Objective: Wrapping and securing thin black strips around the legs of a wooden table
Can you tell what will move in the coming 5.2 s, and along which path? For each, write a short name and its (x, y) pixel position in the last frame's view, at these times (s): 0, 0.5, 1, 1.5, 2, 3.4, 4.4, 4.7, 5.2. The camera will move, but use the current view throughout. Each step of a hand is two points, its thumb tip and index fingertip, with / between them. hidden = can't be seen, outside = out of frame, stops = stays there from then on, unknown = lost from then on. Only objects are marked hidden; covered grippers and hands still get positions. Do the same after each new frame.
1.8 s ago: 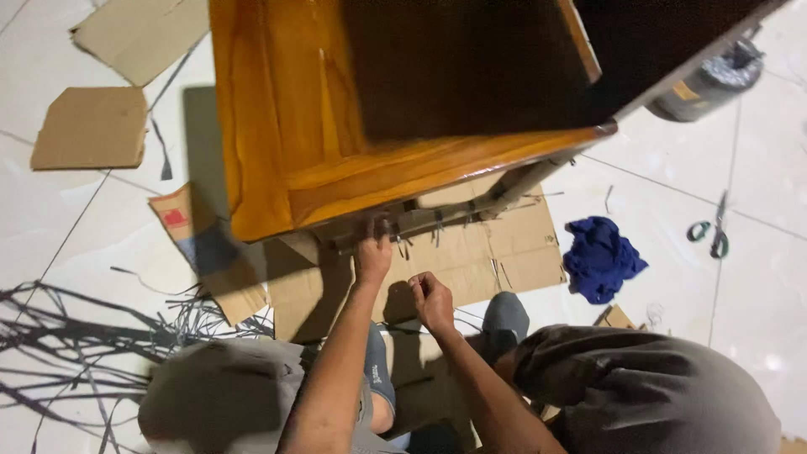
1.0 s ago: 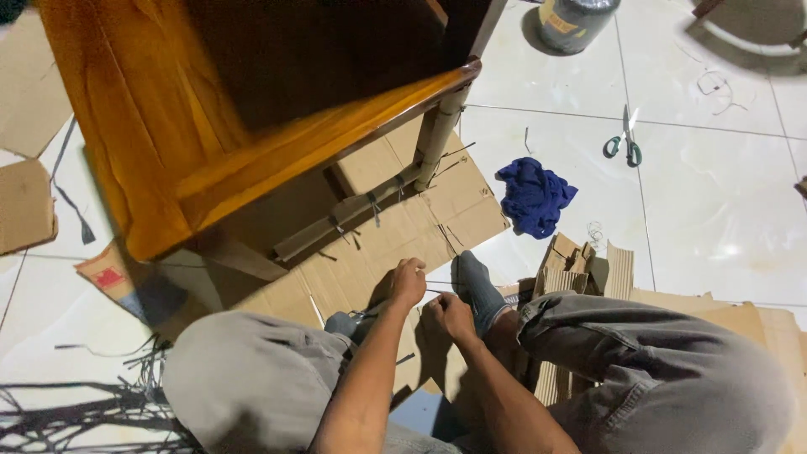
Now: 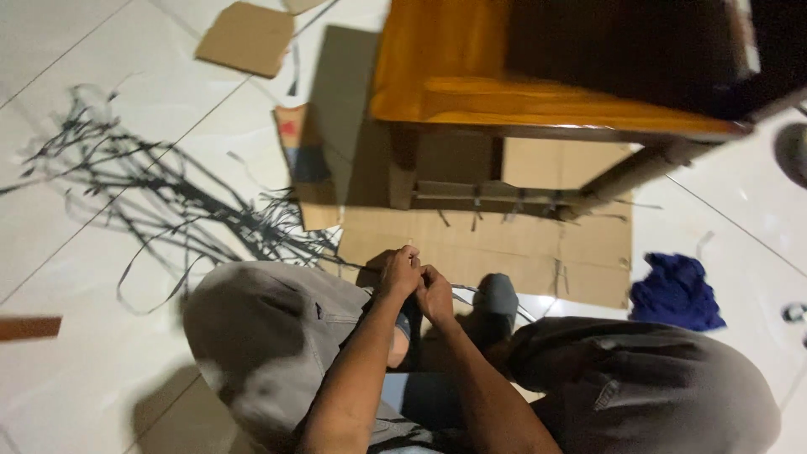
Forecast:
short thin black strip: hidden hidden (352, 272) (377, 261) (384, 246) (444, 238) (426, 247) stops
left hand: (414, 259)/(417, 255) (354, 258)/(350, 253) (329, 265)/(329, 265) (371, 254)/(360, 242) (376, 224)/(366, 217) (433, 218)/(434, 215) (432, 224)/(424, 231) (434, 214)/(428, 218) (439, 208)/(432, 207)
right hand: (419, 279)/(415, 278) (387, 277)/(390, 277) (384, 277)/(386, 277) (393, 266)/(393, 272) (391, 236)/(384, 234) (451, 253)/(453, 261) (438, 213)/(436, 212) (431, 215)/(438, 214) (430, 215)/(431, 210)

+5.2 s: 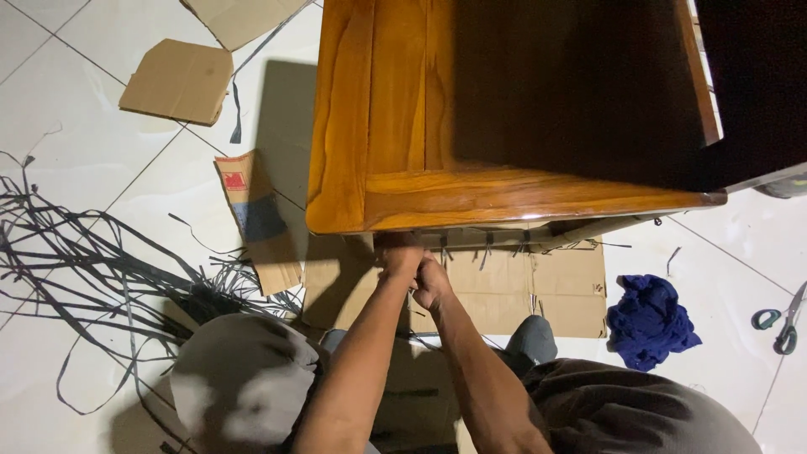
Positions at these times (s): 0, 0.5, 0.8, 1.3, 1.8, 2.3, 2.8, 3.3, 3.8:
short thin black strip: (414, 285) (414, 262) (418, 249) (415, 259) (415, 257) (417, 253) (421, 254) (419, 252) (416, 250)
left hand: (421, 239)/(413, 237) (413, 227)/(408, 236) (411, 243)/(404, 252) (409, 247)/(404, 256) (412, 244)/(407, 254) (410, 245)/(407, 256) (422, 239)/(407, 245) (416, 252)/(404, 238) (419, 241)/(412, 220)
right hand: (413, 257)/(413, 253) (414, 260)/(402, 256) (424, 243)/(420, 257) (420, 241)/(424, 235) (421, 218)/(420, 222) (443, 214)/(431, 213) (427, 257)/(427, 255) (420, 252)/(420, 253) (417, 246)/(415, 255)

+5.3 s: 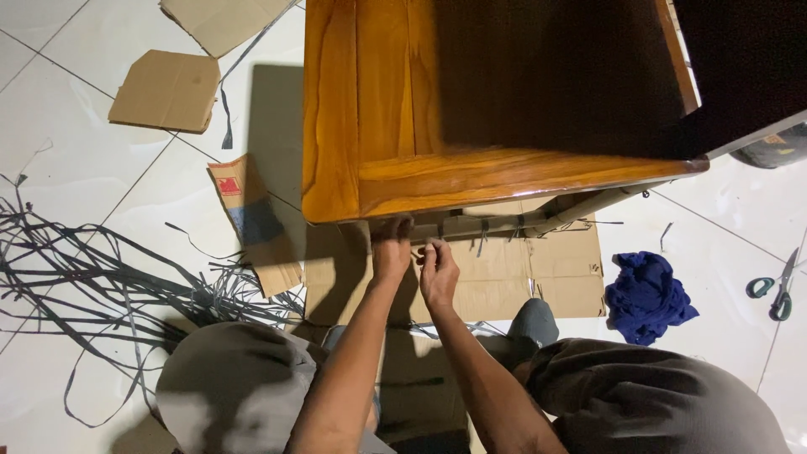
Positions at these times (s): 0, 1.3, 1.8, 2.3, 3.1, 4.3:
left hand: (412, 219)/(403, 216) (407, 243)/(406, 247) (414, 236)/(406, 247) (417, 251)/(415, 256) (411, 250)/(405, 259) (406, 244)/(401, 252)
right hand: (431, 245)/(425, 244) (421, 264)/(414, 260) (413, 260)/(415, 258) (420, 258)/(421, 257) (425, 255)/(430, 253) (423, 253)/(423, 257)

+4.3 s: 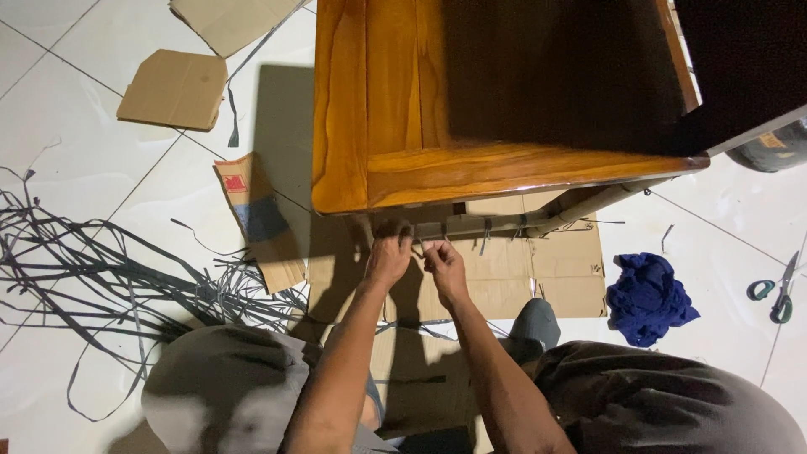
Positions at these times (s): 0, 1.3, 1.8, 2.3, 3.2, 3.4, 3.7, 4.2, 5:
short thin black strip: (417, 248) (412, 248) (414, 244) (412, 237) stops
left hand: (409, 238)/(404, 245) (404, 231)/(397, 219) (417, 241)/(410, 250) (409, 242)/(402, 253) stops

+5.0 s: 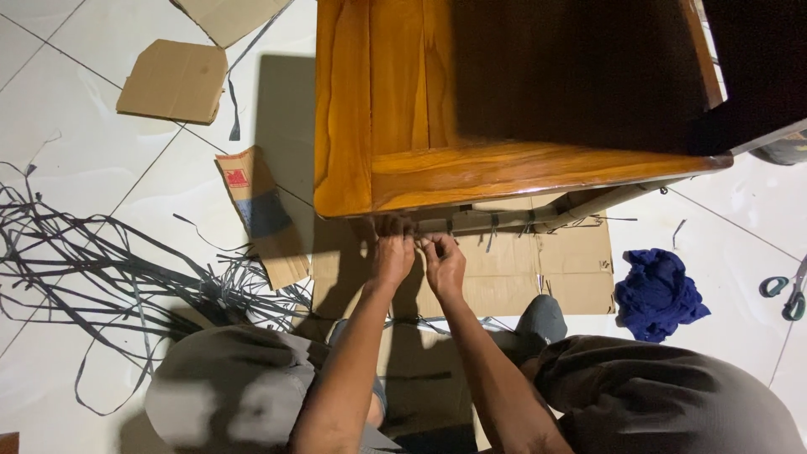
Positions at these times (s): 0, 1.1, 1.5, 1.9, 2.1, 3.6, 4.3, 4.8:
varnished wooden table: (501, 86) (501, 86) (501, 86) (501, 86) (501, 86) (531, 68) (559, 65) (562, 67)
short thin black strip: (419, 240) (420, 243) (418, 243) (546, 209) stops
left hand: (409, 239)/(404, 252) (418, 232)/(411, 224) (407, 235)/(405, 228) (411, 232)/(407, 224) (403, 236)/(405, 235) (370, 165)/(360, 139) (470, 201)/(468, 209) (495, 220)/(491, 237)
right hand: (426, 241)/(425, 243) (425, 250)/(426, 253) (422, 252)/(423, 258) (423, 276)/(424, 279) (436, 266)/(435, 269) (557, 139)/(630, 137) (641, 118)/(691, 85) (675, 124)/(705, 96)

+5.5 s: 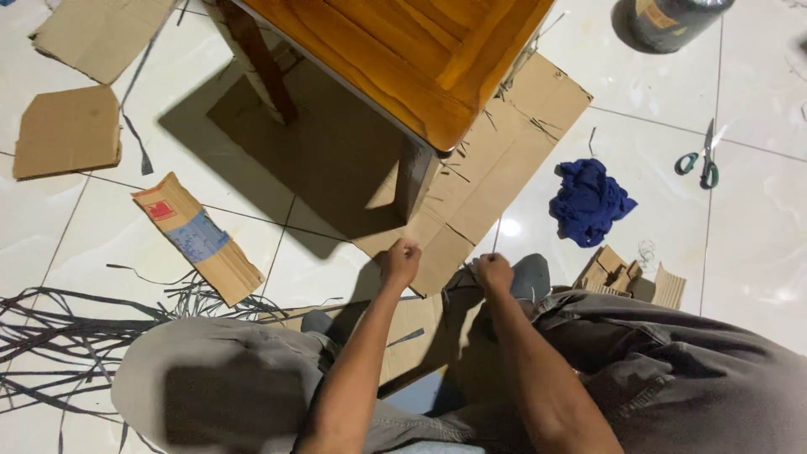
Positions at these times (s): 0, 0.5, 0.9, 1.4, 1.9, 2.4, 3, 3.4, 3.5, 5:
short thin black strip: (467, 269) (438, 286) (432, 297) (462, 267) (477, 254) (435, 255) (365, 255) (349, 271) stops
left hand: (417, 250)/(415, 247) (418, 259)/(418, 257) (418, 257)/(418, 257) (450, 270)/(453, 276) (440, 263)/(439, 269) (424, 269)/(424, 273) (360, 270)/(362, 270) (278, 281)/(258, 277) (266, 286)/(253, 278) (255, 275)/(251, 271)
right hand: (481, 259)/(483, 259) (453, 279)/(450, 280) (426, 319)/(429, 331) (475, 258)/(468, 272) (526, 247)/(525, 253) (455, 241)/(449, 238) (389, 260)/(389, 265) (370, 282)/(375, 284) stops

